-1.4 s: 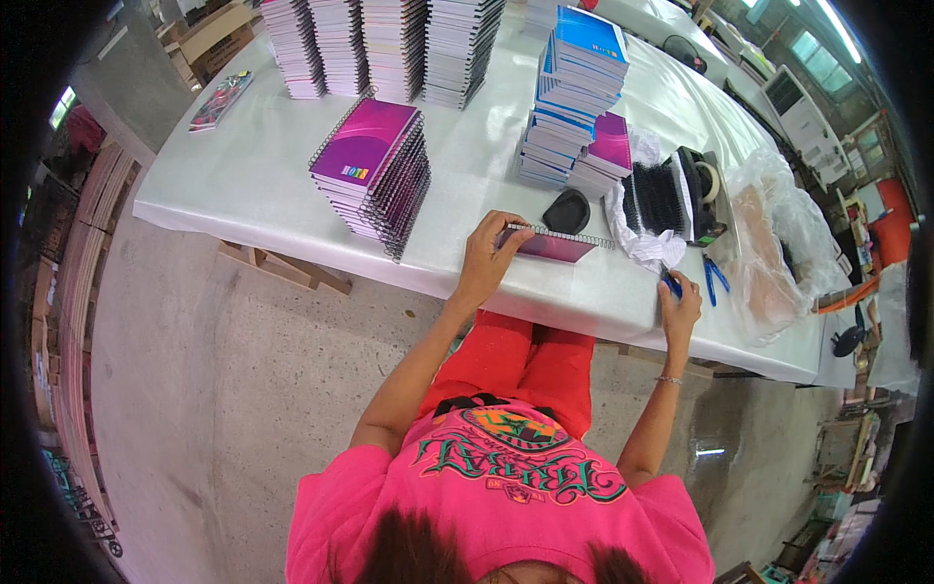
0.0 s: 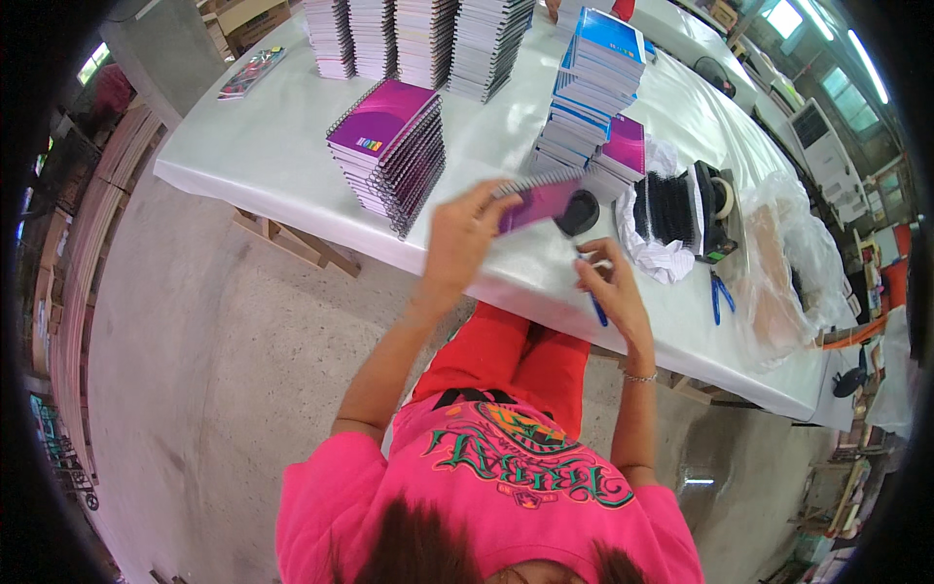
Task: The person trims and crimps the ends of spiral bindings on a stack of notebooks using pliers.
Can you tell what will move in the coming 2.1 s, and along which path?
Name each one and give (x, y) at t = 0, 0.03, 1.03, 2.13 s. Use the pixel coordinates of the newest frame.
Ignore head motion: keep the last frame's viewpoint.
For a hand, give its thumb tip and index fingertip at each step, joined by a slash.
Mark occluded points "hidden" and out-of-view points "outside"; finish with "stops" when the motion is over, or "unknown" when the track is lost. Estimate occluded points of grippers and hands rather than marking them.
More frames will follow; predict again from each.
purple spiral-bound notebook: (536, 201) (523, 182) (384, 126) (386, 115)
blue-handled pliers: (593, 288) (604, 273) (650, 281) (650, 281)
purple notebook: (625, 143) (625, 143) (625, 143) (579, 273)
black spiral coil: hidden hidden (674, 204) (595, 262)
left hand: (506, 203)/(507, 184) (490, 182)/(489, 161) (440, 90)/(455, 107) (567, 251)/(583, 237)
right hand: (579, 263)/(583, 255) (591, 262)/(597, 253) (665, 207)/(665, 200) (603, 269)/(600, 247)

